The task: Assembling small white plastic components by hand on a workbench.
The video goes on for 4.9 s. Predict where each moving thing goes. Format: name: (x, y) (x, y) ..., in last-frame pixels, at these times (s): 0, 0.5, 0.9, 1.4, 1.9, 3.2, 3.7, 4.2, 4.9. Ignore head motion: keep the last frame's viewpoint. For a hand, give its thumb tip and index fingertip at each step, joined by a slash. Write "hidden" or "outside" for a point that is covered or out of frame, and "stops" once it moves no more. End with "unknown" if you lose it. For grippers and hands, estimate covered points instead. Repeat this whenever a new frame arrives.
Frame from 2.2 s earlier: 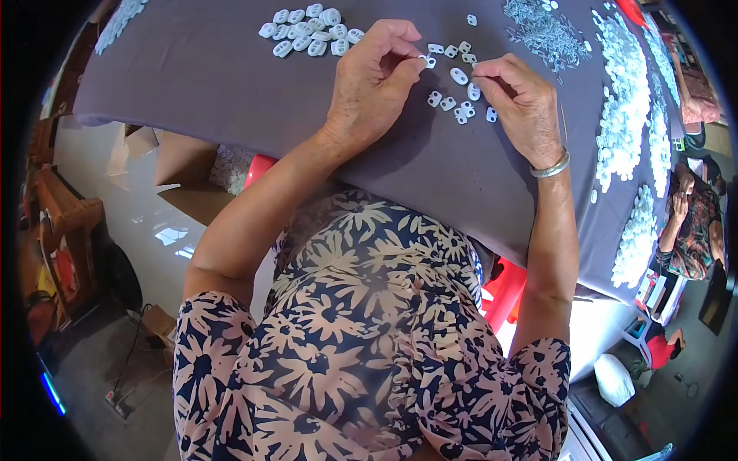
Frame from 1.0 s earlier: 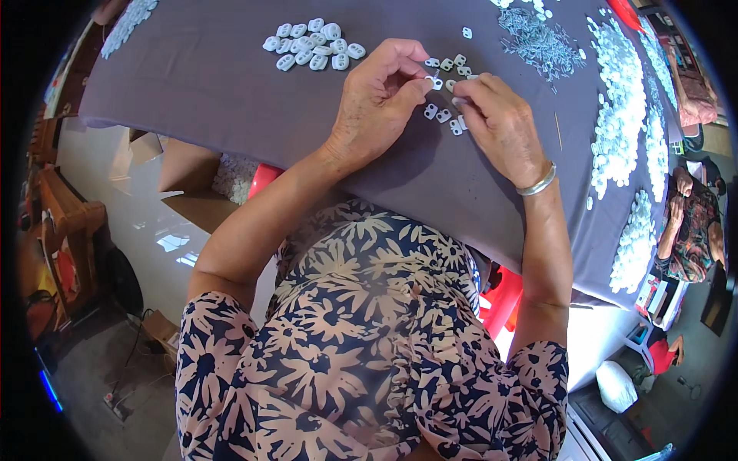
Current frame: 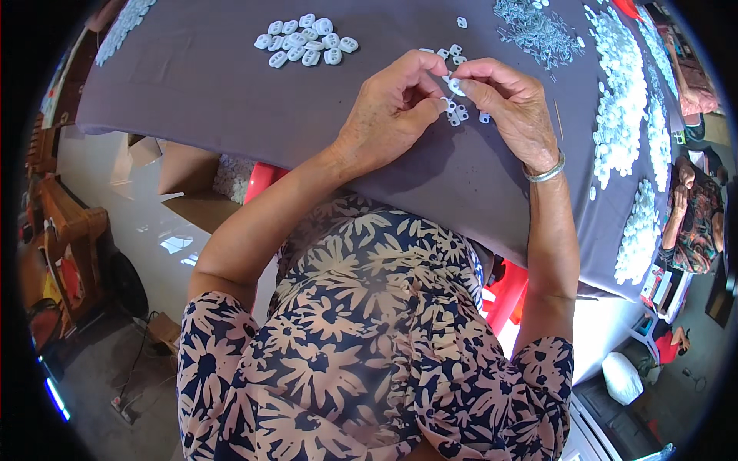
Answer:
white oval plastic cord-lock shell: (457, 88) (454, 90) (448, 93) (450, 92) (452, 94) (444, 121) (400, 85) (356, 54) (348, 44)
left hand: (441, 105)/(447, 73) (442, 105)/(448, 73) (440, 102)/(443, 75) (440, 97)/(440, 67) (442, 95)/(443, 76) (444, 110)/(454, 84) (443, 106)/(456, 83) (349, 46)/(355, 43) (409, 83)/(412, 73)
right hand: (463, 83)/(455, 75) (460, 87)/(453, 77) (455, 92)/(448, 84) (441, 112)/(447, 88) (445, 106)/(449, 85) (430, 125)/(450, 121) (418, 124)/(441, 113) (491, 63)/(494, 59) (469, 112)/(471, 101)

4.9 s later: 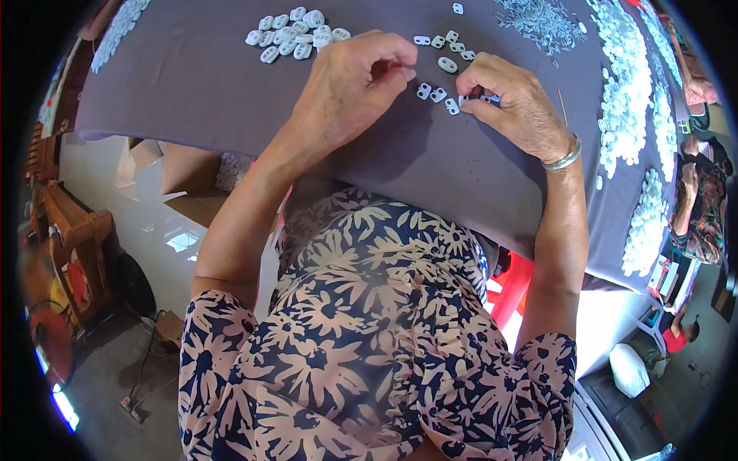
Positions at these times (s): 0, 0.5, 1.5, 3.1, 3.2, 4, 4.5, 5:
small white two-hole plastic insert: (464, 103) (454, 91) (440, 78) (445, 95) (445, 95) (438, 84) (439, 89) (441, 89)
tiny metal spring: hidden hidden hidden hidden hidden (461, 51) (440, 79) (440, 80)
left hand: (405, 72)/(408, 62) (414, 75)/(423, 60) (427, 73)/(432, 43) (432, 95)/(437, 54) (432, 96)/(438, 54) (436, 85)/(434, 49) stops
right hand: (469, 101)/(470, 89) (473, 85)/(470, 79) (451, 86)/(449, 80) (559, 58)/(560, 57) (559, 57)/(559, 56) (480, 49)/(471, 46) (449, 72)/(440, 72) (447, 74)/(441, 75)

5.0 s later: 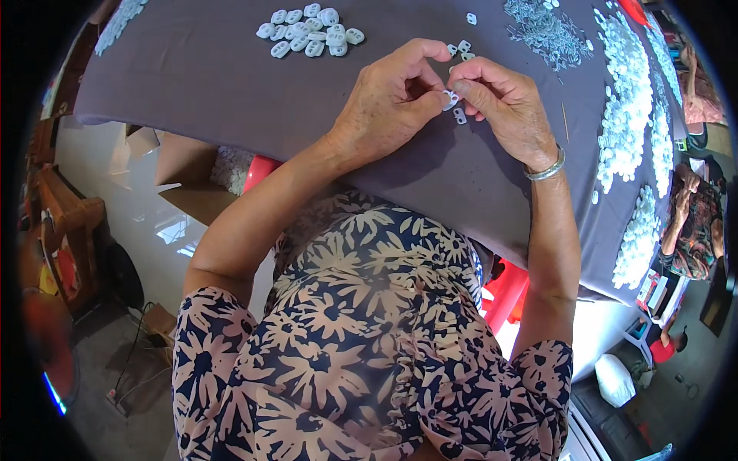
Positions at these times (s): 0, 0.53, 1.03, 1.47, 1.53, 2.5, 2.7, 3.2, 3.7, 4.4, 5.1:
white oval plastic cord-lock shell: (457, 74) (457, 74) (457, 74) (457, 74) (457, 74) (456, 76) (460, 77) (507, 65) (523, 78) (463, 71) (461, 74)
small white two-hole plastic insert: (451, 98) (452, 98) (448, 98) (445, 97) (443, 92) (423, 64) (424, 64) (424, 64) (429, 68) (451, 96) (451, 97)
tiny metal spring: (450, 89) (451, 90) (446, 88) (449, 88) (446, 83) (425, 55) (426, 55) (425, 56) (430, 59) (454, 86) (454, 88)
left hand: (446, 96)/(447, 61) (441, 98)/(449, 61) (442, 94)/(436, 63) (438, 94)/(434, 62) (435, 91)/(432, 59) (415, 65)/(413, 42) (415, 65)/(414, 43) (416, 65)/(414, 43) (420, 69)/(420, 49) (443, 92)/(446, 66) (441, 96)/(447, 65)
right hand: (458, 83)/(450, 83) (458, 85)/(451, 85) (454, 83)/(451, 82) (472, 72)/(460, 68) (484, 66)/(470, 61) (462, 80)/(463, 67) (462, 82)/(461, 67) (508, 65)/(511, 57) (524, 77)/(530, 71) (471, 71)/(463, 62) (471, 74)/(461, 66)

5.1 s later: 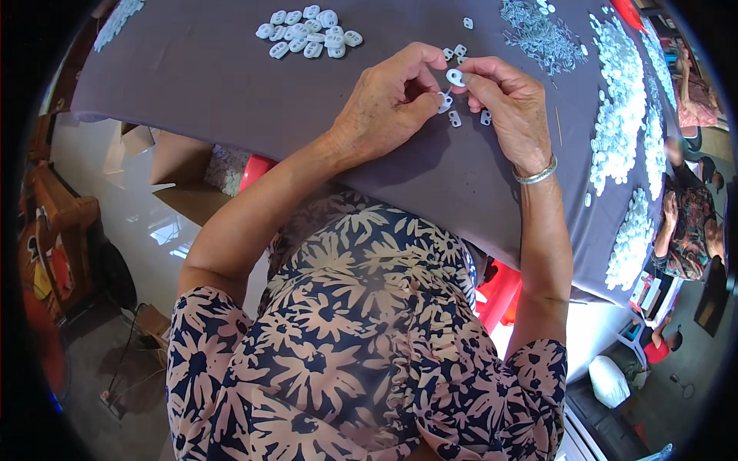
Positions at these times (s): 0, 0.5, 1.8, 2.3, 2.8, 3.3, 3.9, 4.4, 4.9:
white oval plastic cord-lock shell: (455, 77) (491, 72) (461, 77) (453, 83) (445, 90) (451, 90) (447, 97) (450, 117) (443, 119)
left hand: (436, 98)/(443, 68) (436, 97)/(442, 69) (435, 97)/(440, 65) (435, 99)/(438, 67) (435, 97)/(435, 64) (441, 96)/(436, 67) (442, 98)/(440, 70) (443, 107)/(463, 85) (444, 108)/(463, 86)
right hand: (466, 77)/(456, 69) (498, 72)/(497, 63) (467, 78)/(460, 68) (462, 84)/(454, 74) (455, 90)/(449, 83) (444, 105)/(454, 87) (440, 110)/(449, 88) (434, 120)/(455, 117) (430, 123)/(452, 124)

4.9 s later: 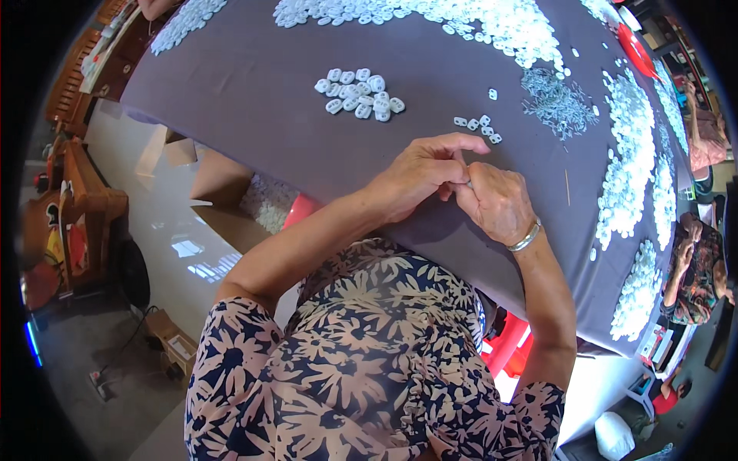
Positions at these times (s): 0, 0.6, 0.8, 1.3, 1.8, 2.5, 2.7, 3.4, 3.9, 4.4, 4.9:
white oval plastic cord-lock shell: (467, 183) (402, 114) (380, 95) hidden hidden hidden hidden hidden hidden hidden hidden
pile of assembled white cord locks: (359, 95) (359, 95) (359, 95) (347, 92) (313, 90) (299, 101) stops
handful of white oval plastic shells: hidden hidden hidden hidden hidden (312, 6) (328, 8) (443, 86) (455, 122) stops
handful of white oval plastic shells: hidden hidden hidden hidden hidden hidden hidden hidden hidden (392, 21) (462, 60)
left hand: (468, 174)/(486, 154) (400, 111)/(405, 108) (378, 98)/(385, 91) (416, 103)/(413, 83) (368, 76)/(364, 69) (307, 2)/(279, 4) outside (451, 93)/(454, 74) (310, 25)/(294, 9) (372, 18)/(372, 10) (446, 53)/(461, 44)
right hand: (456, 185)/(475, 187) (469, 162)/(497, 174) (470, 161)/(497, 174) (468, 162)/(492, 172) (465, 164)/(488, 172) (465, 167)/(488, 175) (464, 168)/(486, 175) (487, 147)/(509, 160) (520, 127)/(535, 151) (511, 137)/(527, 158) (501, 138)/(519, 157)

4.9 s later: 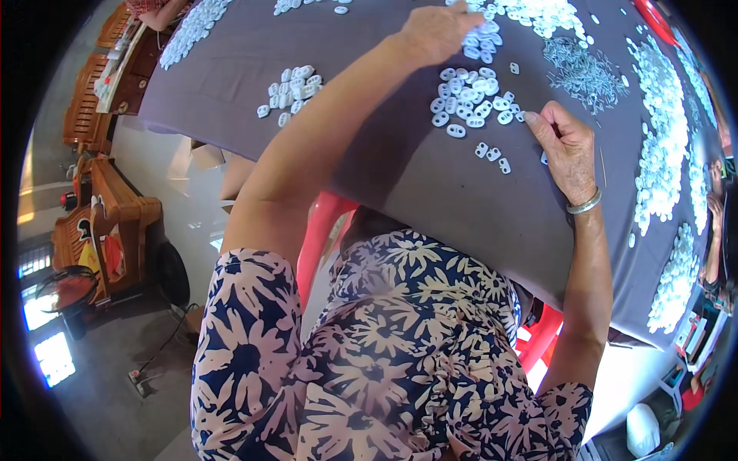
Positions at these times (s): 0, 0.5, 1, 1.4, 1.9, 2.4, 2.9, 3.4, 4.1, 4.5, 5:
handful of white oval plastic shells: (480, 35) (484, 69) stops
white oval plastic cord-lock shell: hidden hidden hidden (486, 90) (493, 129) hidden hidden hidden hidden hidden hidden
small white two-hole plastic insert: (481, 150) (481, 150) (481, 150) (481, 150) (481, 150) (484, 151) (501, 143) (504, 135) (506, 134) (502, 137) (498, 131)
left hand: (462, 29)/(477, 19) (350, 2)/outside (442, 57)/(449, 50) (483, 91)/(488, 88) (484, 121)/(496, 118) (468, 105)/(477, 100) (499, 143)/(506, 120) (495, 135)/(500, 107) (492, 133)/(499, 111) (480, 127)/(493, 117) (477, 120)/(486, 113)
right hand: (531, 115)/(552, 136) (530, 115)/(548, 135) (550, 103)/(560, 121) (532, 119)/(534, 117) (513, 140)/(515, 132) (491, 150)/(496, 138) (509, 142)/(510, 139) (511, 136)/(508, 133) (511, 138)/(509, 135) (497, 138)/(508, 134) (499, 137)/(500, 127)

